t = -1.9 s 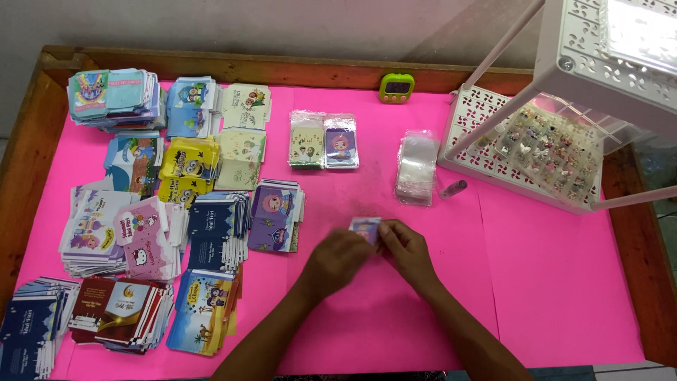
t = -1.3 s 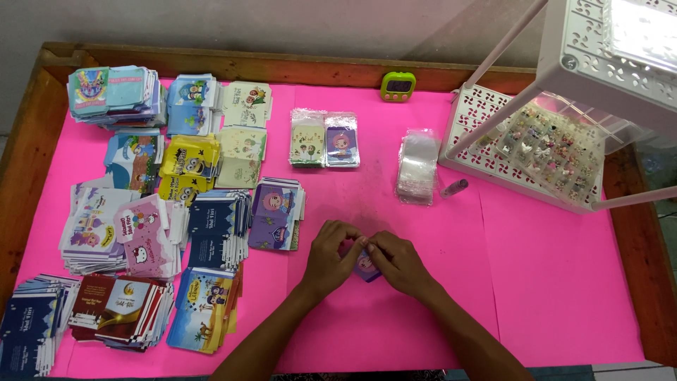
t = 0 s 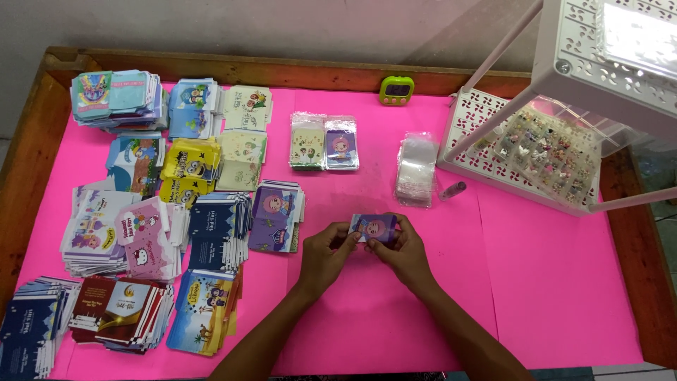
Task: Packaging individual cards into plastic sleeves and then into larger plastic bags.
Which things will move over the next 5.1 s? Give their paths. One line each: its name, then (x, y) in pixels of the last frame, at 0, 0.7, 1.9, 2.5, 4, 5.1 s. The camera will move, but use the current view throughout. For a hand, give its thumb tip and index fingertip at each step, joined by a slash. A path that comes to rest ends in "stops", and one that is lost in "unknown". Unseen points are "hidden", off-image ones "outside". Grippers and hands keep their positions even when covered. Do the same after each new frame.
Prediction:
purple cartoon card envelope: (373, 228) (365, 228) (362, 234) (369, 224) (348, 230) (352, 225)
clear plastic sleeve: (416, 169) (416, 169) (323, 215) (327, 212) (347, 227) (354, 226)
left hand: (358, 233)/(357, 231) (355, 234)/(346, 220) (336, 219)/(319, 202) (332, 217)/(322, 203) (358, 231)/(344, 212) (347, 230)/(343, 222)
right hand: (368, 244)/(379, 218) (404, 205)/(413, 185) (363, 247)/(366, 220) (383, 223)/(381, 218) (370, 239)/(366, 231) (373, 241)/(375, 226)

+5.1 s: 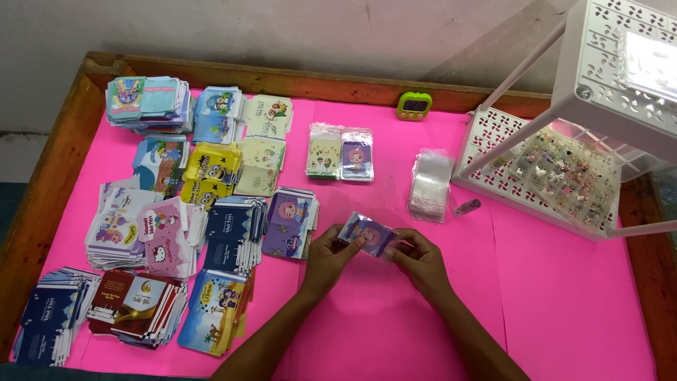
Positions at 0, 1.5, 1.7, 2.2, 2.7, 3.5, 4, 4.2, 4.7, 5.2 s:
purple cartoon card envelope: (367, 235) (379, 235) (379, 235) (379, 235) (380, 234) (368, 230) (377, 231) (375, 231) (380, 238) (387, 250)
clear plastic sleeve: (369, 236) (388, 238) (388, 238) (388, 238) (388, 238) (377, 226) (378, 221) (377, 221) (380, 231) (390, 244)
left hand: (362, 239)/(359, 231) (366, 240)/(364, 234) (366, 240)/(364, 234) (365, 239)/(363, 237) (365, 238)/(364, 236) (352, 237)/(352, 231) (364, 238)/(363, 233) (362, 239)/(361, 235) (368, 243)/(365, 240) (373, 249)/(371, 246)
right hand: (387, 251)/(390, 237) (388, 248)/(394, 241) (387, 247)/(394, 242) (389, 249)/(394, 243) (388, 247)/(396, 242) (421, 226)/(405, 228) (391, 247)/(389, 244) (389, 248)/(389, 244) (391, 244)/(391, 239) (385, 248)/(386, 236)

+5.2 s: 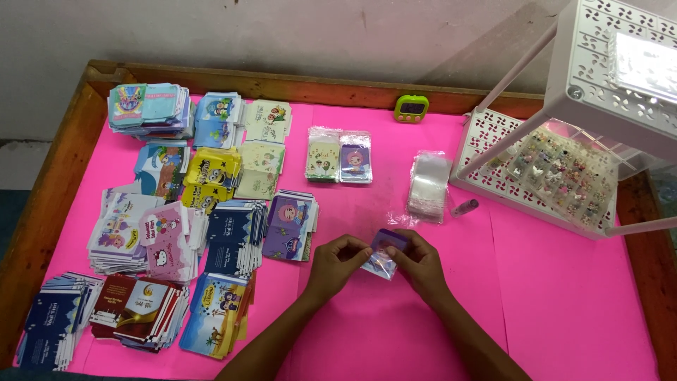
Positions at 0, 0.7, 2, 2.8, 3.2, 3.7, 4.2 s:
purple cartoon card envelope: (385, 252) (384, 247) (380, 232) (381, 206) (354, 161) stops
clear plastic sleeve: (388, 246) (385, 240) (382, 224) (382, 197) (356, 156) (350, 156) (350, 156)
right hand: (383, 249)/(384, 238) (394, 243)/(386, 237) (386, 257)/(378, 242) (391, 226)/(390, 223) (369, 177)/(376, 169) (360, 175)/(379, 165) (352, 186)/(369, 157)

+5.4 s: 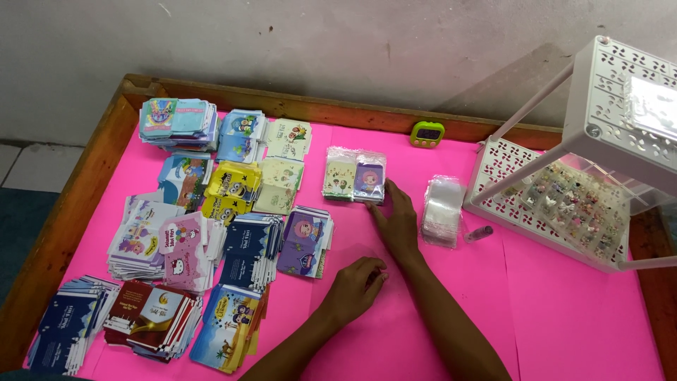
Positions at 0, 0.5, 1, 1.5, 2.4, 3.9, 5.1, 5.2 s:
unfolded purple card with white back: (303, 242) (303, 242) (303, 242) (310, 236) (371, 266) (368, 255) (365, 257) (362, 258)
small purple-gray stick: (479, 233) (479, 233) (479, 233) (479, 233) (479, 233) (405, 263) (400, 268) (396, 256)
left hand: (384, 276)/(385, 268) (350, 242)/(349, 236) (324, 235)/(318, 235) (318, 235)/(313, 235) (348, 242)/(348, 243) (369, 277)/(384, 259) (366, 269)/(375, 257) (366, 270)/(376, 256)
right hand: (368, 205)/(387, 179) (371, 248)/(384, 221) (373, 275)/(378, 250) (374, 275)/(379, 250) (434, 250)/(458, 246) (394, 261)/(396, 250) (388, 270)/(393, 263) (385, 255)/(389, 250)

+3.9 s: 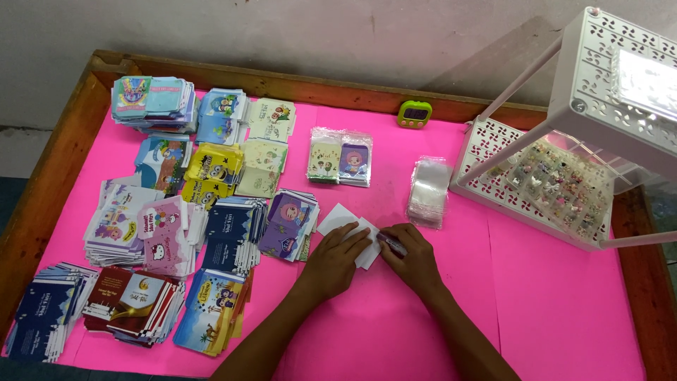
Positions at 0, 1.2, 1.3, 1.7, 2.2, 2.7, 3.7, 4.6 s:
small purple-gray stick: (391, 243) (386, 249) (382, 237) (377, 230) (380, 230) (377, 231) (380, 264) (385, 241)
right hand: (380, 242)/(382, 231) (374, 251)/(378, 244) (371, 237)/(375, 231) (367, 230)/(372, 223) (369, 230)/(374, 224) (366, 230)/(370, 224) (371, 263)/(373, 258) (374, 240)/(378, 234)

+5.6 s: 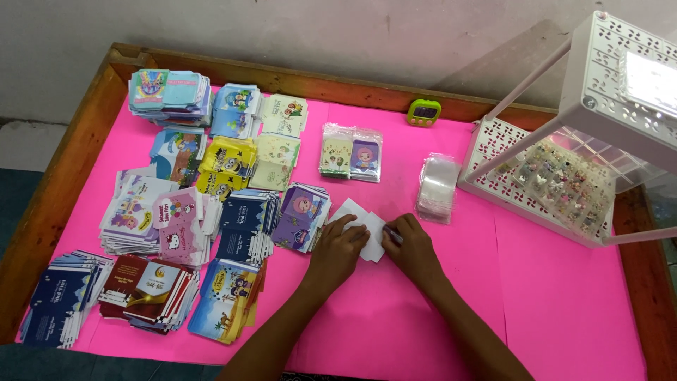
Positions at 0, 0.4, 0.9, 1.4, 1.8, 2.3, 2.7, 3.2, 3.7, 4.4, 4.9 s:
small purple-gray stick: (394, 235) (391, 251) (392, 249) (388, 231) (387, 233) (393, 253) (386, 263) (383, 225) (386, 227) (390, 253) (384, 221)
right hand: (383, 234)/(388, 229) (380, 252)/(381, 244) (380, 247)/(385, 242) (377, 232)/(382, 226) (375, 231)/(380, 225) (380, 254)/(383, 248) (373, 263)/(375, 256) (371, 226)/(376, 219) (376, 227)/(380, 221) (380, 253)/(381, 244) (370, 220)/(375, 214)

